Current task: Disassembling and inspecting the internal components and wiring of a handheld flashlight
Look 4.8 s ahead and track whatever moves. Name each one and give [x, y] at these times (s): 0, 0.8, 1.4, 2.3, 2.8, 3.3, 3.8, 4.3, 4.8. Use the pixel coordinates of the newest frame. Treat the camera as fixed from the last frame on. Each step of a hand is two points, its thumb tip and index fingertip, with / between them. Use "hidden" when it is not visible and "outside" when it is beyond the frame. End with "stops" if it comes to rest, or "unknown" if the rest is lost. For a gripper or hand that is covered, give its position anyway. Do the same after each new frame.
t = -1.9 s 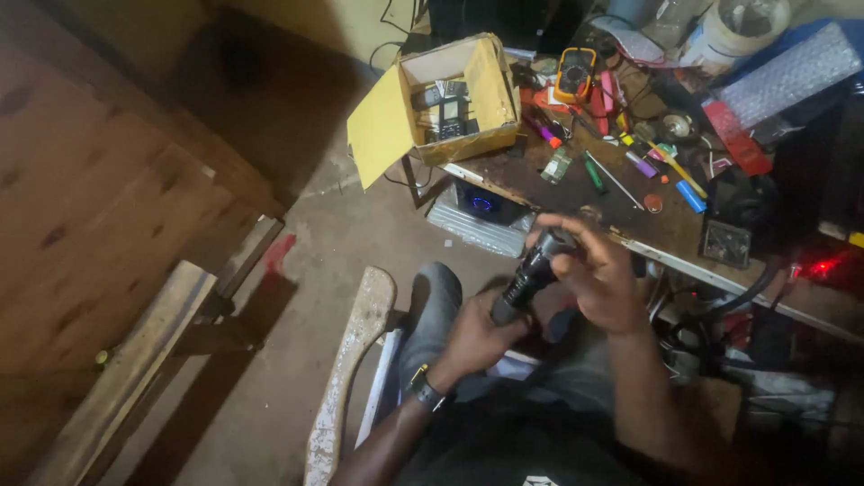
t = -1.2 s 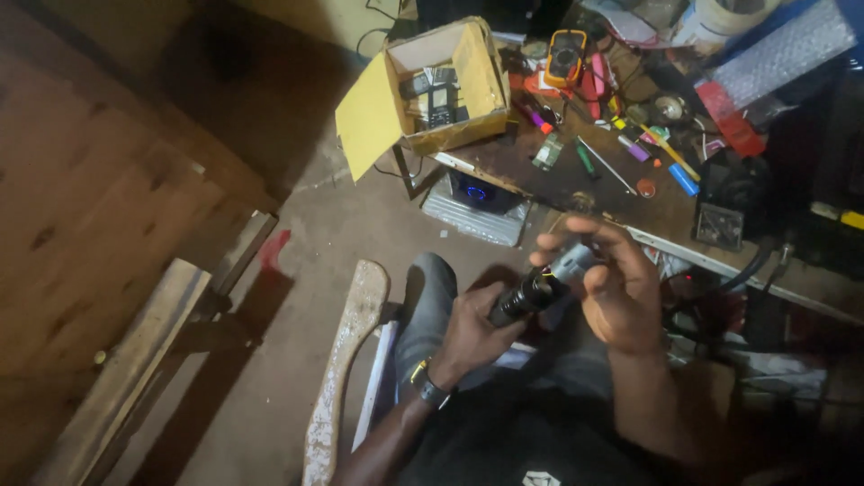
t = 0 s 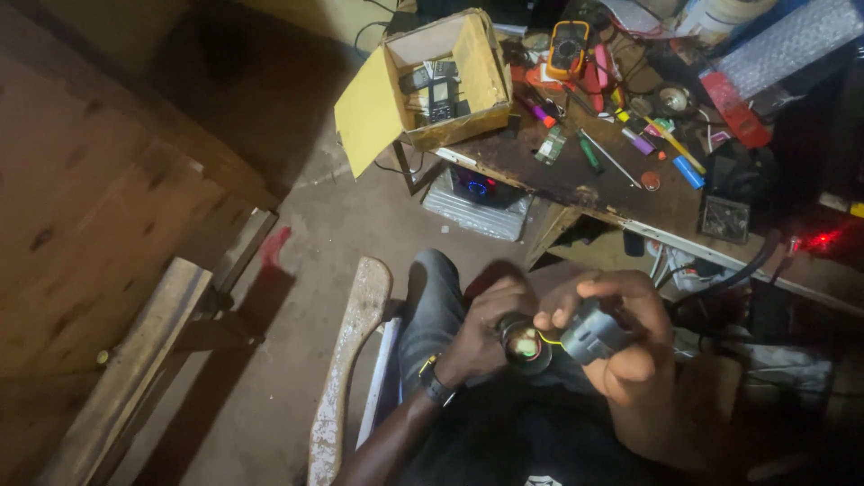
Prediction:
black flashlight body: [521, 337] [540, 341] [528, 332] [517, 313] [517, 317] [514, 307] [521, 323] [519, 333] [522, 303]
grey cylindrical lamp module: [595, 332] [618, 340] [563, 299] [564, 327] [567, 333] [568, 320] [570, 334] [558, 353] [567, 344]
small pale yellow wad: [525, 347] [543, 351] [528, 341] hidden hidden [520, 316] [528, 337] [521, 342] [528, 332]
left hand: [545, 339]/[536, 325] [562, 329]/[560, 313] [560, 335]/[553, 310] [534, 298]/[529, 304] [530, 307]/[528, 305] [534, 300]/[524, 300] [540, 305]/[534, 305] [543, 321]/[541, 309] [517, 290]/[523, 287]
right hand: [645, 386]/[589, 292] [655, 388]/[614, 299] [581, 307]/[554, 266] [531, 319]/[526, 315] [532, 327]/[527, 323] [568, 345]/[557, 338] [586, 358]/[573, 351] [571, 366]/[558, 361] [561, 323]/[554, 311]

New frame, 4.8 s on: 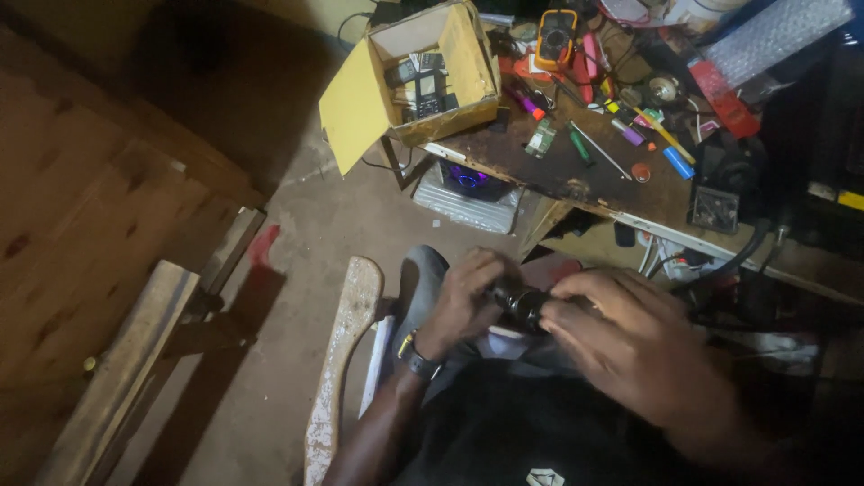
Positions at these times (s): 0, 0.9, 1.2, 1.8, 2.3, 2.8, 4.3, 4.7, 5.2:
black flashlight body: [517, 301] [508, 298] [504, 302] [507, 305] [510, 305] [513, 304] [432, 302] [369, 313] [389, 306]
grey cylindrical lamp module: [564, 345] [576, 330] [585, 327] [588, 344] [541, 348] [547, 343] [467, 317] [409, 314] [430, 318]
small pale yellow wad: [523, 331] [538, 311] [538, 314] [525, 335] [537, 337] [548, 320] [498, 152] [492, 145] [477, 150]
left hand: [511, 287]/[517, 284] [511, 292]/[509, 279] [505, 300]/[512, 288] [526, 298]/[522, 288] [527, 303]/[521, 286] [514, 292]/[516, 286] [444, 300]/[437, 290] [382, 307]/[372, 300] [391, 299]/[390, 299]
right hand: [557, 321]/[550, 310] [548, 315]/[552, 317] [558, 325]/[554, 321] [554, 348]/[549, 328] [553, 337]/[548, 331] [563, 324]/[561, 316] [507, 144]/[510, 151] [510, 140]/[510, 145] [489, 144]/[497, 143]

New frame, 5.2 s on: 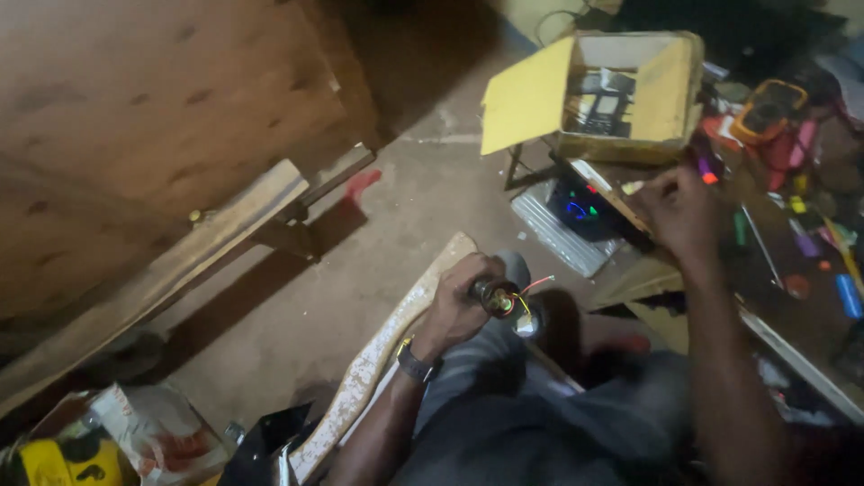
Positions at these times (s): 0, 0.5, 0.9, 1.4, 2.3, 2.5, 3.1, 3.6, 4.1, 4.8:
black flashlight body: [493, 293] [551, 333] [572, 352] [575, 363] [595, 362] [598, 361] [606, 355] [612, 350] [594, 346] [632, 360]
grey cylindrical lamp module: [527, 323] [573, 377] [591, 398] [594, 409] hidden hidden hidden hidden hidden hidden
left hand: [496, 288]/[499, 287] [570, 315]/[557, 314] [599, 335]/[583, 333] [605, 341]/[591, 330] [627, 353]/[616, 340] [629, 351]/[617, 340] [633, 351]/[626, 339] [622, 338]/[621, 325] [625, 337]/[612, 331] [629, 338]/[622, 333]
right hand: [645, 187]/[653, 190] [602, 351]/[599, 344] [655, 387]/[624, 377] [667, 412]/[632, 388] [660, 392]/[648, 378] [665, 401]/[657, 380] [661, 375]/[655, 364] [642, 375]/[644, 372] [648, 374]/[647, 366] [621, 405]/[672, 342]

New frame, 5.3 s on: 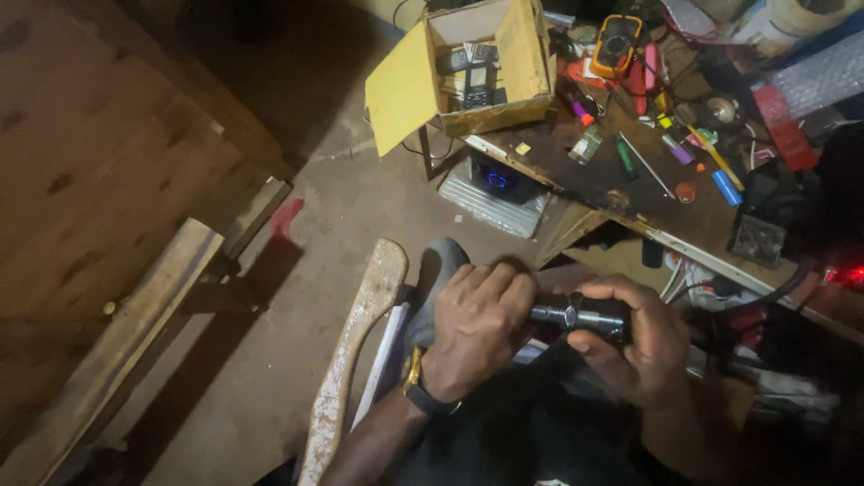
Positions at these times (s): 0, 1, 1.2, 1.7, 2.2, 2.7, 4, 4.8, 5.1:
black flashlight body: [560, 313] [558, 316] [562, 318] [565, 314] [558, 309] [559, 315] [555, 325] [558, 335] [560, 334]
left hand: [543, 296]/[528, 291] [539, 318]/[542, 316] [544, 318]/[546, 314] [555, 313]/[531, 338] [536, 301]/[535, 329] [547, 313]/[542, 330] [550, 327]/[545, 340] [534, 329]/[555, 346] [551, 343]/[545, 347]
right hand: [576, 336]/[592, 293] [590, 337]/[598, 285] [588, 341]/[596, 281] [592, 332]/[587, 270] [579, 330]/[587, 259] [578, 341]/[585, 271] [575, 361]/[583, 284] [590, 376]/[594, 303] [582, 370]/[587, 299]

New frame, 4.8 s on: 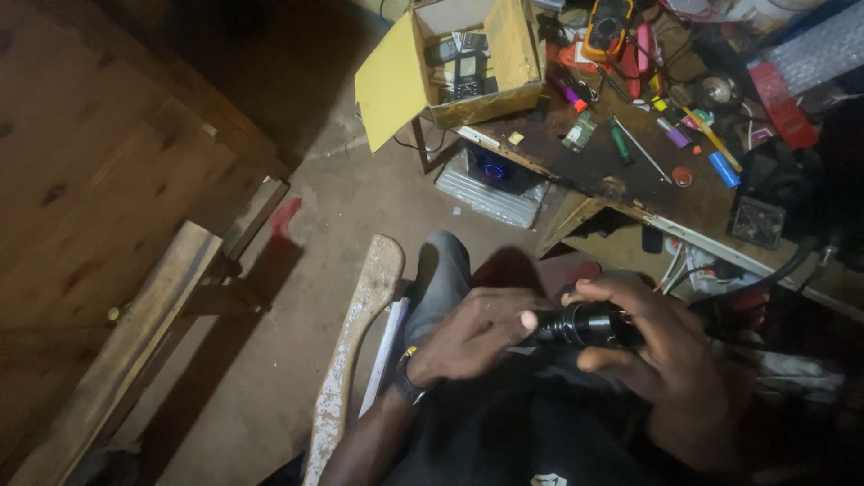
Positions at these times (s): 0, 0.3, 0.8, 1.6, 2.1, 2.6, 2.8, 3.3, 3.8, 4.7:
black flashlight body: [553, 325] [555, 324] [551, 325] [559, 329] [568, 324] [559, 313] [559, 311] [544, 308] [544, 303] [543, 293]
grey cylindrical lamp module: hidden hidden hidden hidden hidden hidden hidden [618, 284] [613, 272] [601, 291]
left hand: [528, 321]/[551, 337] [545, 334]/[541, 338] [530, 326]/[551, 333] [539, 337]/[551, 337] [535, 315]/[547, 347] [553, 307]/[555, 334] [550, 312]/[554, 331] [543, 276]/[561, 297] [528, 280]/[551, 280] [548, 306]/[556, 305]
right hand: [586, 366]/[589, 292] [578, 360]/[582, 288] [584, 359]/[584, 285] [588, 365]/[591, 290] [608, 335]/[594, 266] [589, 306]/[584, 246] [594, 313]/[587, 243] [622, 305]/[614, 217] [582, 284]/[602, 221] [625, 271]/[613, 219]

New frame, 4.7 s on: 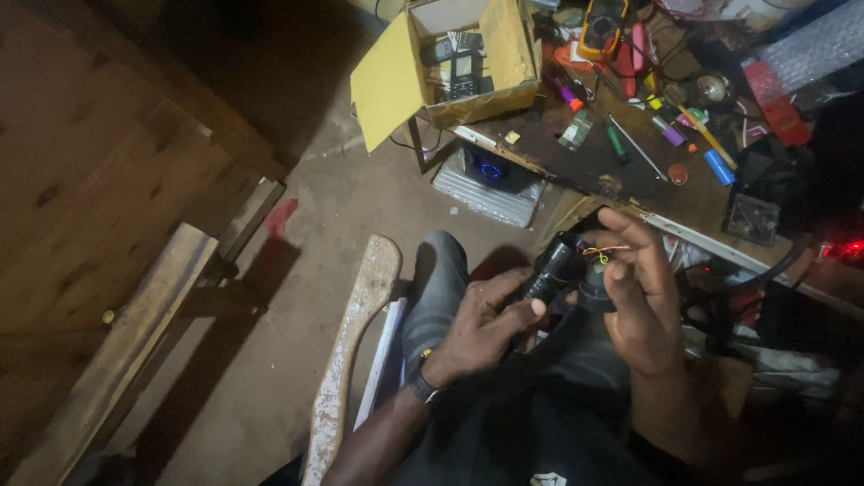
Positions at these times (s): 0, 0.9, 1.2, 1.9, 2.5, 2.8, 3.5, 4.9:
black flashlight body: [539, 290] [532, 302] [531, 309] [522, 297] [521, 308] [527, 323] [542, 333] [541, 324]
grey cylindrical lamp module: [597, 288] [607, 292] [614, 315] [615, 291] [596, 295] [592, 333] [608, 355] hidden
left hand: [544, 303]/[552, 302] [546, 326]/[550, 293] [530, 329]/[541, 290] [515, 320]/[526, 281] [525, 336]/[536, 287] [539, 353]/[553, 294] [558, 345]/[579, 309] [547, 325]/[564, 303]
right hand: [621, 268]/[609, 216] [636, 288]/[619, 227] [635, 322]/[603, 294] [633, 310]/[622, 260] [626, 288]/[591, 269] [618, 341]/[590, 309] [609, 375]/[593, 342] [557, 391]/[565, 349]

